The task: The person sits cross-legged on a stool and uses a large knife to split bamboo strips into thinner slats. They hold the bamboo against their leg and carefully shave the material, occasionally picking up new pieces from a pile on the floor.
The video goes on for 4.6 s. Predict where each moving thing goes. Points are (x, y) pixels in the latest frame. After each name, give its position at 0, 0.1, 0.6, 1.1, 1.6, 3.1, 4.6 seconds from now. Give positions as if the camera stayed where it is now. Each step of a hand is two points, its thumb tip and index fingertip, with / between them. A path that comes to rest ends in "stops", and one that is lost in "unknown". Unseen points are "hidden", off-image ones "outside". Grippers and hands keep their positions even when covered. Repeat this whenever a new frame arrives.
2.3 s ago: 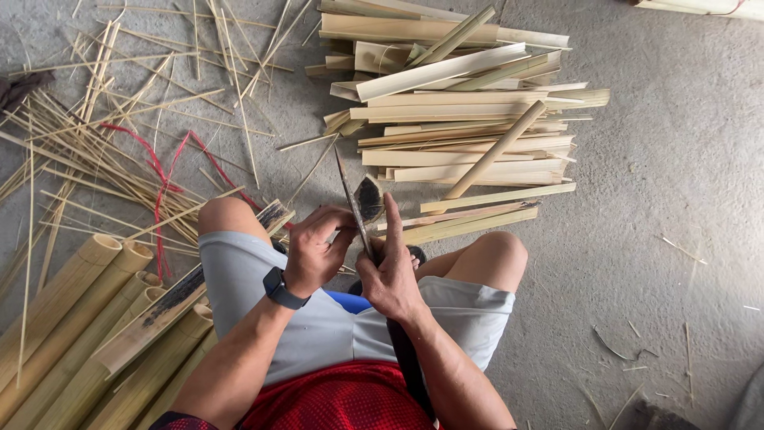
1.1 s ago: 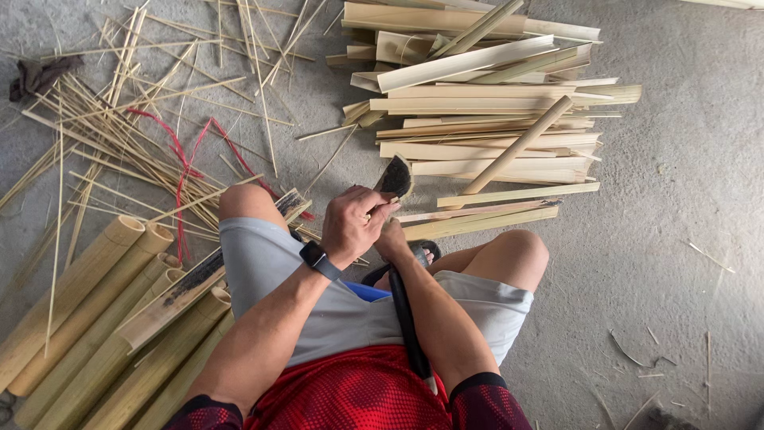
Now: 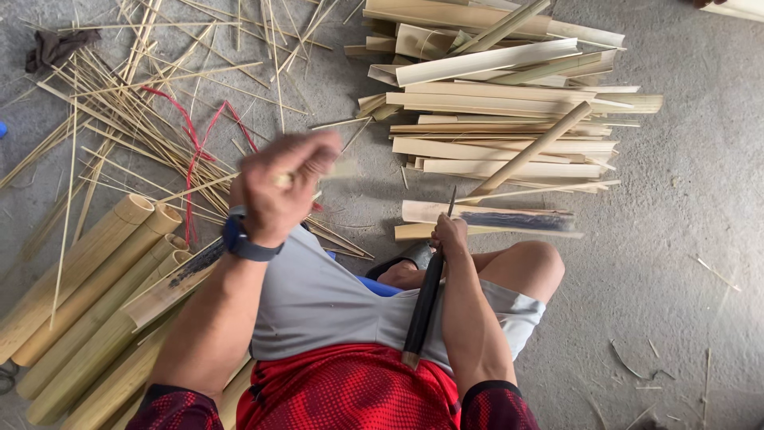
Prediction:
large knife with black handle: (433, 272) (429, 275) (428, 274) (468, 268) (478, 282) (437, 269) (402, 267)
split bamboo section with blackened inside: (191, 272) (191, 272) (191, 272) (211, 260) (231, 249) (394, 217) (366, 201)
thin bamboo strip: (284, 180) (241, 176) hidden hidden hidden hidden hidden
left hand: (330, 156)/(333, 138) (293, 132)/(296, 103) (220, 58)/(175, 15) (205, 272)/(190, 257) (223, 249)/(223, 251) (404, 260)/(410, 233) (384, 237)/(383, 226)
right hand: (438, 212)/(440, 218) (430, 216)/(433, 220) (425, 219)/(428, 224) (471, 209)/(465, 198) (475, 229)/(467, 217) (420, 226)/(424, 221) (398, 264)/(400, 210)

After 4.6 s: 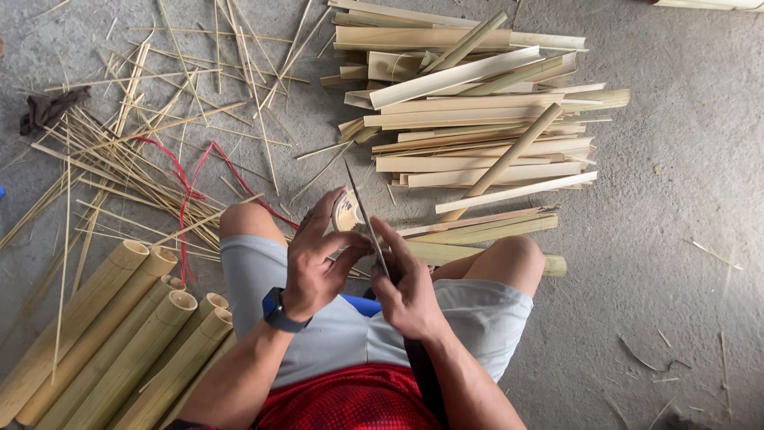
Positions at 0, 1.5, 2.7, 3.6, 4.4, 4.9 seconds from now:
large knife with black handle: (386, 272) (388, 250) (386, 250) (382, 253) stops
split bamboo section with blackened inside: (345, 213) (345, 196) (343, 202) (360, 209) (359, 212) (367, 217)
left hand: (365, 245)/(361, 234) (365, 224)/(364, 215) (362, 225)/(361, 217) (365, 229)/(370, 217) (356, 227)/(360, 217) (362, 234)/(368, 221)
right hand: (381, 270)/(379, 219) (381, 245)/(390, 202) (377, 254)/(385, 198) (378, 263)/(403, 195) (380, 262)/(396, 196) (377, 265)/(404, 195)

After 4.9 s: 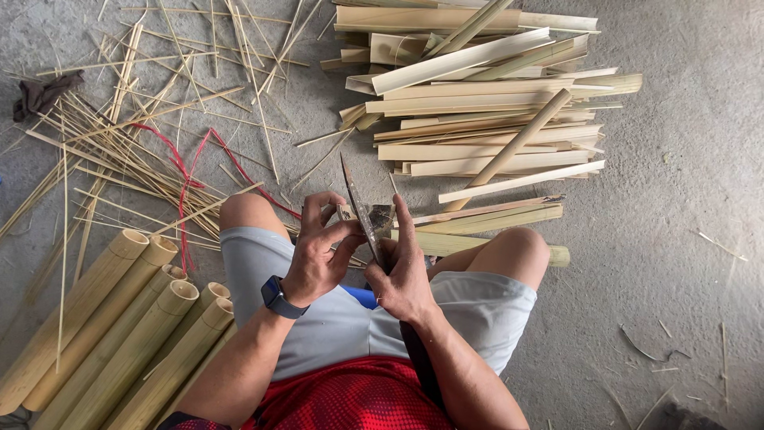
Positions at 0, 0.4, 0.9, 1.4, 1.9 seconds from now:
left hand: (363, 237)/(368, 225) (358, 245)/(362, 237) (360, 234)/(359, 224) (358, 237)/(361, 225) (349, 247)/(357, 233)

